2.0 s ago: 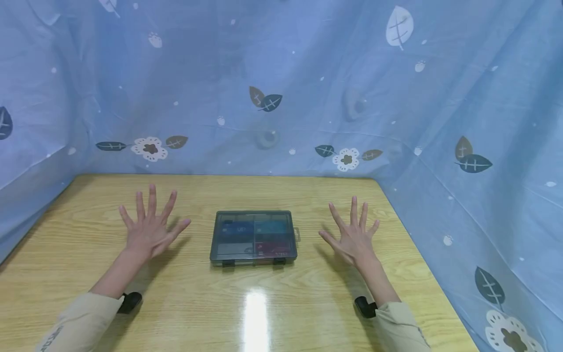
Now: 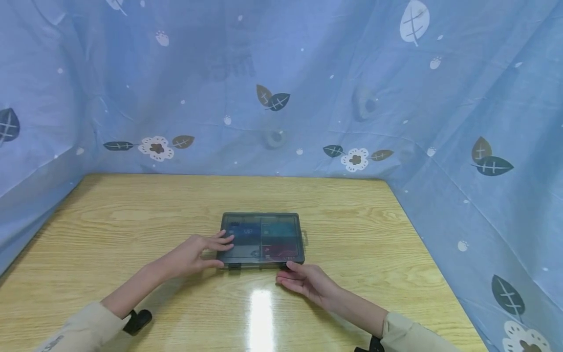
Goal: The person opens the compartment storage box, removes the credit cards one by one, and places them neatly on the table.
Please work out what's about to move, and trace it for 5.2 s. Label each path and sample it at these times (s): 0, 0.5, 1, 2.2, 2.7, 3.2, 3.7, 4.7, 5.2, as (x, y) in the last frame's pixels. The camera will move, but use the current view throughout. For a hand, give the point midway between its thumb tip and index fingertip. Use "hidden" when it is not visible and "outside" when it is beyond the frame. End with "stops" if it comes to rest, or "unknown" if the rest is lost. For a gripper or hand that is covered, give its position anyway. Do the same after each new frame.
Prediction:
translucent gray compartment storage box: (261, 240) (262, 239) (262, 239) (261, 239) (261, 238) (260, 239) (260, 239) (260, 235) (260, 221)
left hand: (230, 257) (231, 258) (230, 257) (230, 277) (242, 270) (240, 282) (220, 256) (225, 267) (223, 265)
right hand: (286, 268) (288, 273) (300, 274) (295, 260) (295, 259) (294, 259) (295, 257) (301, 200) (296, 185)

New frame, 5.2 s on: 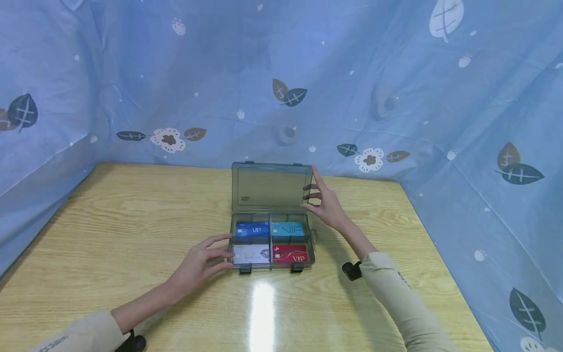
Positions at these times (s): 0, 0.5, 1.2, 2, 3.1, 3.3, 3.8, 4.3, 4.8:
right hand: (309, 185) (306, 193) (304, 202) (318, 226) (309, 260) (306, 258) (306, 265) (305, 264) (305, 258)

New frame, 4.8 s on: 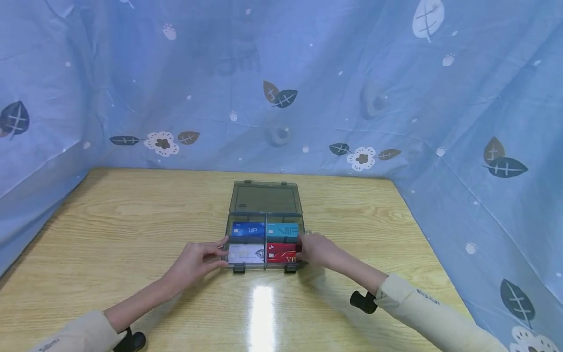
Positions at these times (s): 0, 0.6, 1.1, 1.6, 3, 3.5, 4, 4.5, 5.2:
red VIP card: (283, 253) (284, 244) (285, 241) (295, 239) (331, 213) (329, 209) (327, 206) stops
right hand: (299, 256) (298, 243) (294, 245) (307, 239) (343, 211) (340, 207) (338, 205) stops

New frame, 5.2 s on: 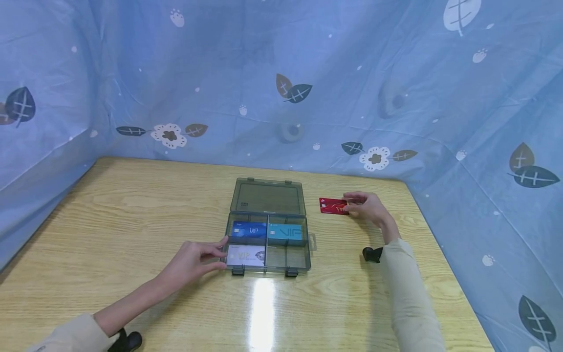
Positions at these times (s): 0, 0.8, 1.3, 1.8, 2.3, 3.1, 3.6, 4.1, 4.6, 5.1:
turquoise VIP card: (285, 232) (285, 232) (285, 232) (285, 232) (286, 233) (286, 233) (285, 232) (284, 230) (294, 225) (322, 221)
right hand: (347, 203) (317, 223) (289, 253) (298, 238) (305, 234) (302, 239) (299, 232) (293, 227) (305, 223) (335, 218)

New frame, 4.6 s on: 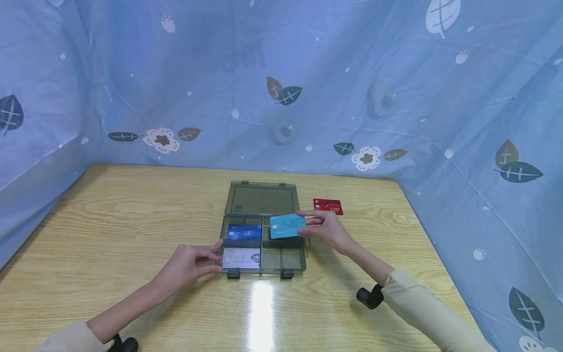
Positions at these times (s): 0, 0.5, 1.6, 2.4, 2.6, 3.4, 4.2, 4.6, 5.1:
turquoise VIP card: (288, 226) (315, 221) (366, 216) (365, 208) stops
right hand: (299, 223) (329, 218) (378, 215) (375, 205) (375, 206) (375, 207) (375, 210) (384, 203) (366, 205)

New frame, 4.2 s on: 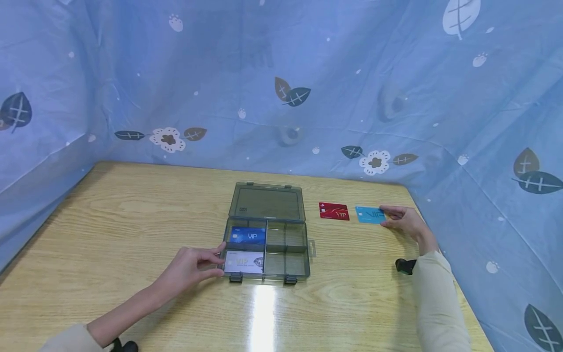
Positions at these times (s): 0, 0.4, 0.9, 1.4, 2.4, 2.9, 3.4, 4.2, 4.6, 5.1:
right hand: (383, 215) (393, 209) (374, 211) (339, 228) (278, 262) (265, 261) (256, 262) (258, 271) (258, 266) (260, 263)

